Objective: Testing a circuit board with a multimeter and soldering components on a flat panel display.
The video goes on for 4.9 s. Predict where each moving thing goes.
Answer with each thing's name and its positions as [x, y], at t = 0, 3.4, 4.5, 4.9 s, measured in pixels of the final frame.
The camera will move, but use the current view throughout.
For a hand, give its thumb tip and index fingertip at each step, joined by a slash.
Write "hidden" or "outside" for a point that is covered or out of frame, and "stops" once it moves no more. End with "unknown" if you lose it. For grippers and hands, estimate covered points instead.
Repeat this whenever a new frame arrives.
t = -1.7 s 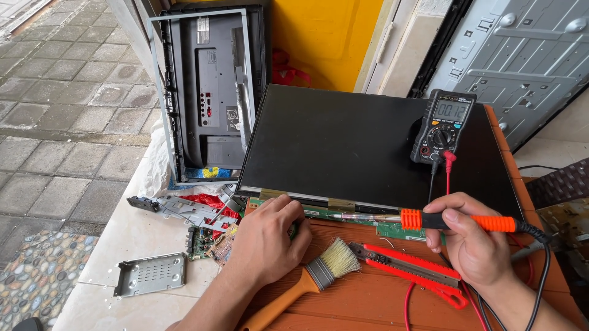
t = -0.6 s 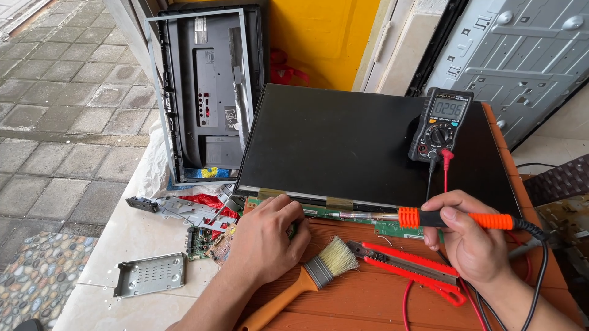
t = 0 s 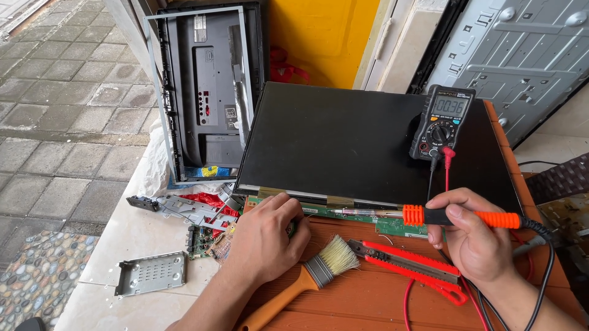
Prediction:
orange and black soldering iron: [433, 217] [529, 269] [392, 199] [389, 203]
green solder wire spool: [292, 227] hidden [231, 230] [233, 230]
left hand: [303, 218]/[293, 226] outside [243, 212]/[241, 220] [243, 210]/[240, 219]
right hand: [452, 210]/[430, 210] [560, 294]/[529, 248] [404, 190]/[387, 187] [402, 194]/[386, 191]

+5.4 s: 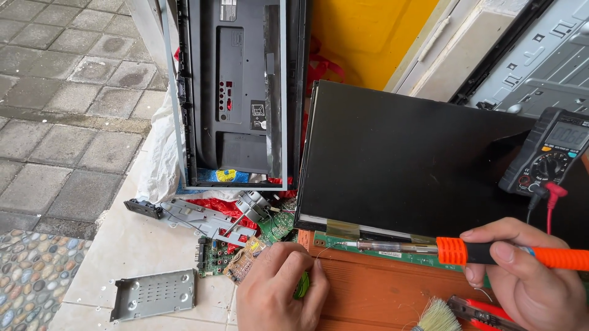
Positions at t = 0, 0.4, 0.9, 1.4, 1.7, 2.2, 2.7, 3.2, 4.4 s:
orange and black soldering iron: [476, 253] [475, 254] [472, 252] [459, 242] [457, 243] [462, 246] stops
left hand: [312, 257]/[310, 270] [312, 257]/[310, 271] [312, 257]/[308, 271] [317, 262]/[309, 275] [317, 264]/[309, 280] [319, 264]/[313, 278] [323, 271]/[313, 277] [325, 268]/[314, 276] [332, 269]/[320, 278]
right hand: [497, 244]/[467, 238] [496, 243]/[466, 238] [492, 242]/[464, 238] [477, 233]/[449, 230] [475, 234]/[448, 231] [478, 241]/[451, 235] [482, 240]/[453, 227] stops

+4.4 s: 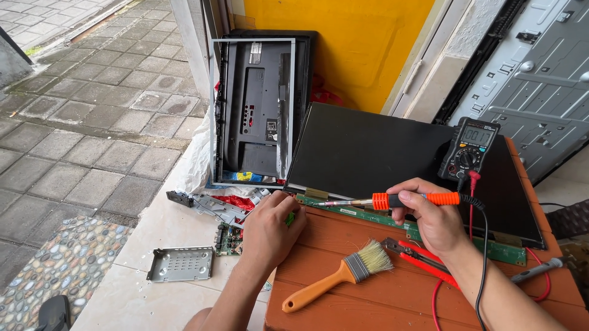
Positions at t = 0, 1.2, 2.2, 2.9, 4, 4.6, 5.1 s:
orange and black soldering iron: [393, 200] [392, 199] [390, 200] [392, 199] [392, 199] [407, 198] [399, 158]
green solder wire spool: [289, 219] [241, 257] hidden hidden hidden hidden outside
left hand: [302, 210]/[294, 216] [252, 244]/[257, 251] [261, 253]/[262, 267] [262, 252]/[264, 266] [262, 253]/[265, 265] [261, 253]/[265, 265] outside
right hand: [402, 192]/[389, 190] [400, 191]/[387, 193] [399, 191]/[386, 194] [401, 191]/[387, 192] [401, 191]/[386, 193] [418, 190]/[401, 191] [412, 190]/[398, 183]

